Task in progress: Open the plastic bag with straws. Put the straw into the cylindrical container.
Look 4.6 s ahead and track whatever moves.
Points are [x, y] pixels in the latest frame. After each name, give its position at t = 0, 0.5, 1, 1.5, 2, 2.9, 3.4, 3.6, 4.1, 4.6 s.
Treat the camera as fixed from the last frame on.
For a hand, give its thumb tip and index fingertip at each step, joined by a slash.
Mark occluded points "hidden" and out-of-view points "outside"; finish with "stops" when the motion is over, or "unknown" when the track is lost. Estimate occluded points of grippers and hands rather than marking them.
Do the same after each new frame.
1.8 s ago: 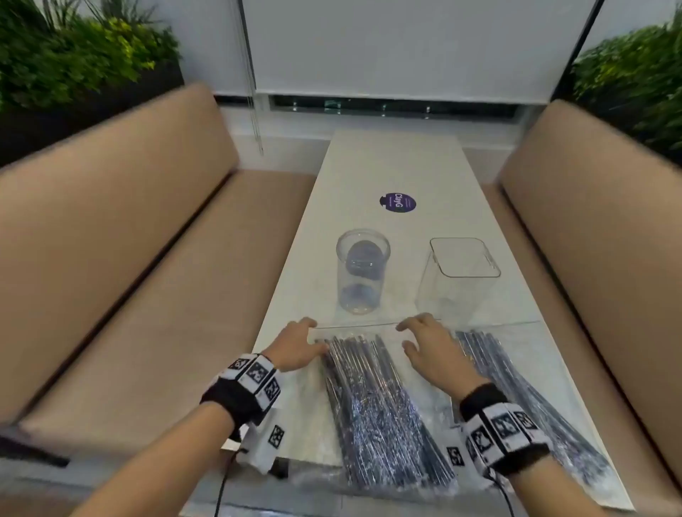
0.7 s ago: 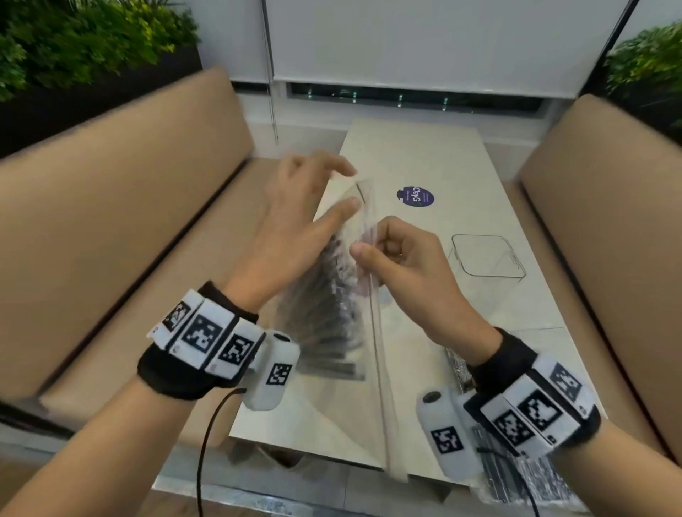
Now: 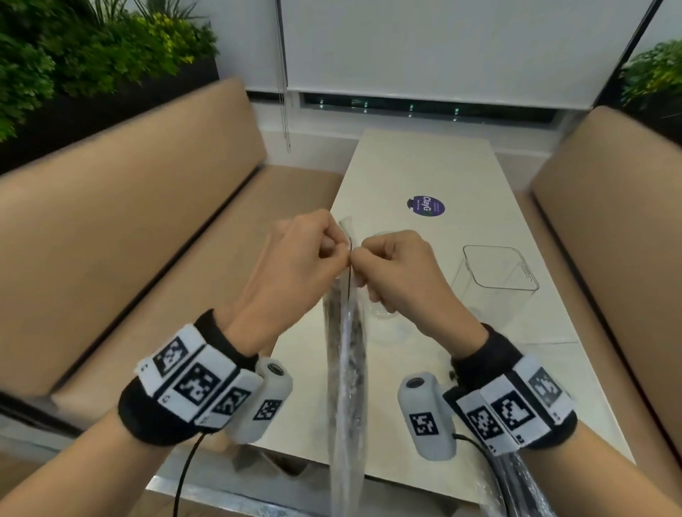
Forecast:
clear zip bag of thin straws: [346, 362] [371, 350] [365, 343] [373, 310] [396, 358] [403, 356] [380, 405] [371, 435] [371, 321] [358, 350]
left hand: [339, 246]/[342, 249] [365, 277]/[354, 245] [354, 272]/[359, 257] [301, 314]/[346, 246] [361, 344]/[382, 270] [373, 307]/[367, 332] [346, 377]/[346, 314] [364, 433]/[394, 326] [363, 314]/[358, 277] [363, 349]/[348, 313]
right hand: [355, 257]/[368, 288] [363, 246]/[371, 252] [377, 282]/[383, 262] [444, 310]/[439, 301] [453, 290]/[445, 311] [461, 311]/[419, 326] [433, 335]/[409, 352] [404, 349]/[383, 370] [486, 289]/[476, 260] [372, 308]/[375, 290]

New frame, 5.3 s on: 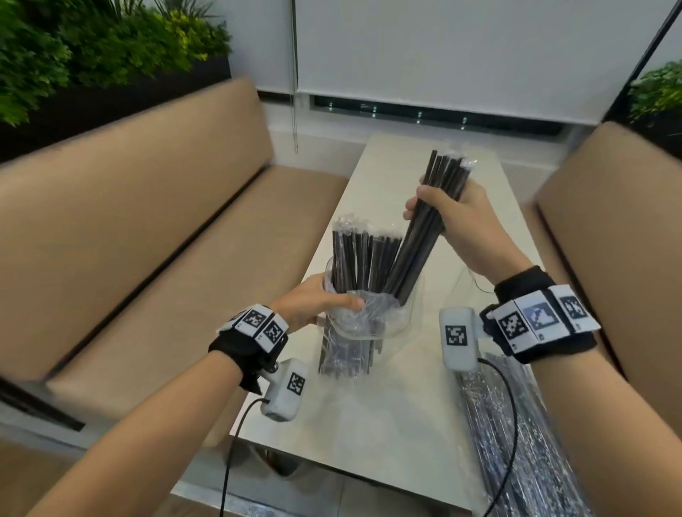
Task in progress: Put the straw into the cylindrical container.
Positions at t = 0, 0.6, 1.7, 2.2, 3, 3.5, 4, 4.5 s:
clear zip bag of thin straws: [360, 322] [330, 316] [346, 338] [358, 329] [339, 327] [339, 325] [336, 318] [353, 325]
bunch of thin black straws: [426, 226] [429, 187] [409, 240] hidden hidden hidden hidden hidden
bunch of thin black straws: hidden hidden [370, 278] [414, 245] [455, 154] [404, 234] [404, 234] hidden
left hand: [364, 309]/[358, 288] [333, 306]/[326, 284] [347, 329]/[346, 295] [354, 320]/[353, 293] [339, 318]/[334, 292] [336, 317]/[331, 291] [331, 311]/[326, 284] [354, 320]/[361, 283]
right hand: [424, 187]/[421, 184] [437, 149]/[440, 145] [349, 286]/[363, 265] [402, 223]/[398, 233] [471, 116]/[478, 113] [420, 184]/[433, 153] [430, 202]/[416, 197] [352, 274]/[388, 240]

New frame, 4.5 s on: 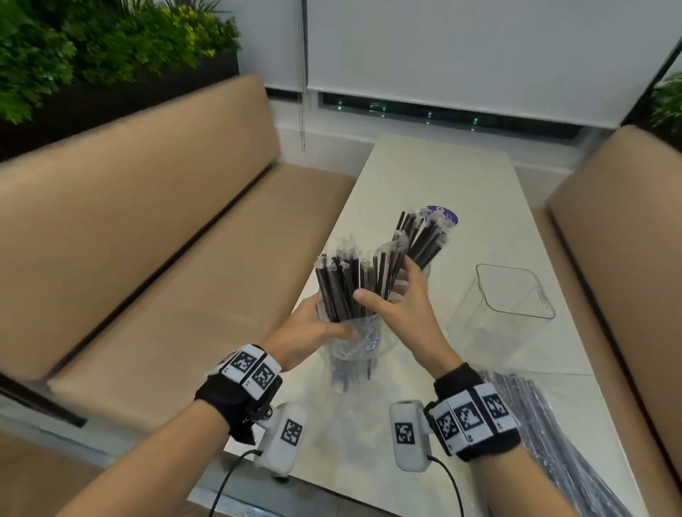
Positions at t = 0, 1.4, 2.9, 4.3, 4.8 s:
clear zip bag of thin straws: [354, 343] [349, 329] [352, 351] [372, 409] [372, 409]
bunch of thin black straws: [378, 282] [457, 155] hidden hidden hidden
bunch of thin black straws: hidden [320, 315] [349, 311] [465, 155] [426, 224]
left hand: [355, 337]/[364, 298] [338, 343]/[337, 313] [359, 340]/[363, 314] [259, 336]/[259, 340] unknown
right hand: [354, 290]/[393, 252] [466, 113]/[469, 107] [326, 294]/[340, 290] [481, 104]/[510, 86] unknown

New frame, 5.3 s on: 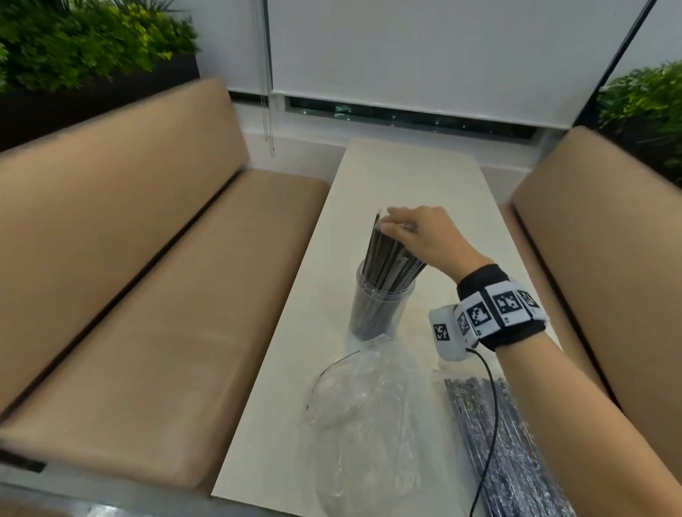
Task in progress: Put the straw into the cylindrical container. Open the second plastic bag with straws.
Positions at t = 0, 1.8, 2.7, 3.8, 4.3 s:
clear zip bag of thin straws: [368, 429] [368, 429] [369, 421] [485, 448] [564, 471]
clear zip bag of thick straws: [499, 448] [499, 448] [588, 452] [278, 325] [320, 329]

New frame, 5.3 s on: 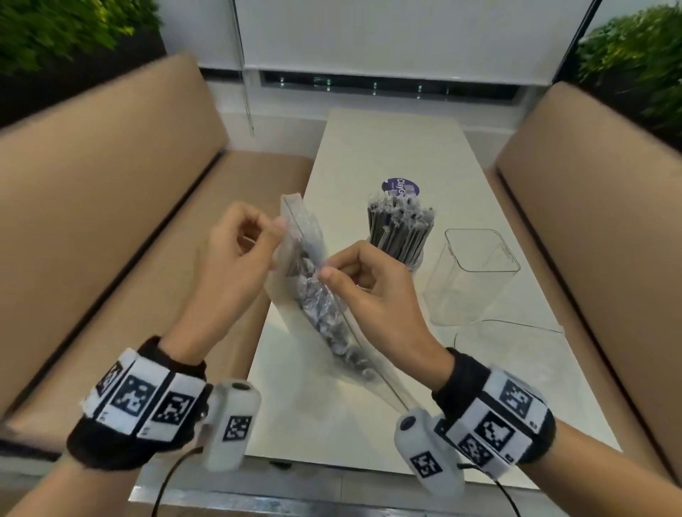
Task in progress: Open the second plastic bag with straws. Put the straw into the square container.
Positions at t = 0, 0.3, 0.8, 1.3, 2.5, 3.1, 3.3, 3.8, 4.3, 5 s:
clear zip bag of thick straws: [325, 309] [312, 341] [323, 344] [339, 338] [344, 338] [340, 337] [346, 339] [347, 354] [334, 338] [361, 340]
bunch of thick black straws: hidden hidden hidden hidden hidden hidden hidden hidden [358, 289] [415, 249]
left hand: [284, 220]/[278, 233] [330, 252]/[298, 260] [301, 253]/[321, 254] [316, 271]/[329, 247] [331, 342]/[285, 257] [348, 373]/[278, 280] [347, 373]/[297, 304] [353, 361]/[337, 311] [358, 336]/[319, 294] [372, 325]/[357, 288]
right hand: [324, 270]/[327, 275] [314, 273]/[318, 285] [316, 265]/[327, 282] [337, 267]/[347, 245] [405, 299]/[388, 309] [369, 303]/[355, 305] [356, 300]/[343, 306] [369, 289]/[357, 296] [334, 300]/[350, 279] [409, 201]/[408, 193]

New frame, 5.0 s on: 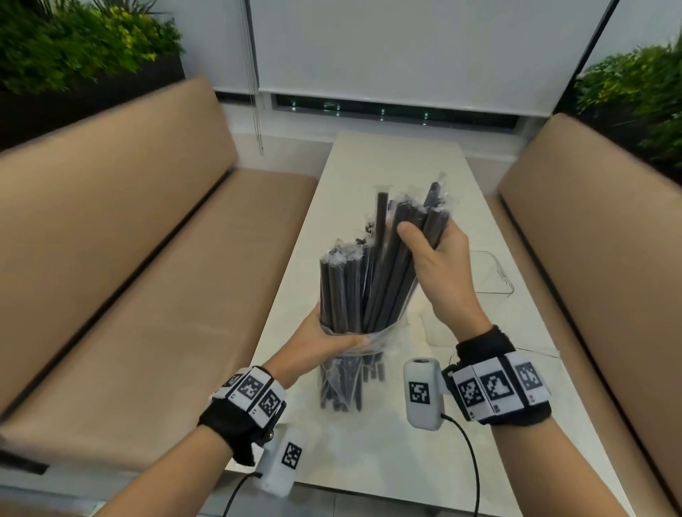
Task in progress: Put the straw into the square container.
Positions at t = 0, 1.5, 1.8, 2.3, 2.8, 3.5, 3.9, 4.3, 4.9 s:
clear zip bag of thick straws: [354, 357] [348, 342] [347, 343] [347, 340] [331, 335] [331, 341] [339, 341] [339, 338] [337, 335]
bunch of thick black straws: [403, 267] [535, 163] [521, 220] [492, 277] [492, 277] [492, 277] [492, 277] [492, 277] hidden
bunch of thick black straws: hidden hidden hidden hidden hidden [371, 291] [395, 275] [495, 198] [489, 252]
left hand: [364, 341]/[352, 304] [337, 360]/[314, 292] [337, 359]/[311, 293] [338, 359]/[309, 294] [330, 349]/[293, 292] [332, 353]/[299, 292] [333, 357]/[308, 296] [333, 357]/[308, 300] [334, 358]/[304, 296]
right hand: [401, 221]/[401, 214] [574, 100]/[562, 102] [519, 182]/[519, 178] [516, 216]/[538, 204] [370, 297]/[390, 279] [355, 273]/[364, 269] [387, 233]/[387, 239] [522, 128]/[526, 130] [494, 209]/[517, 205]

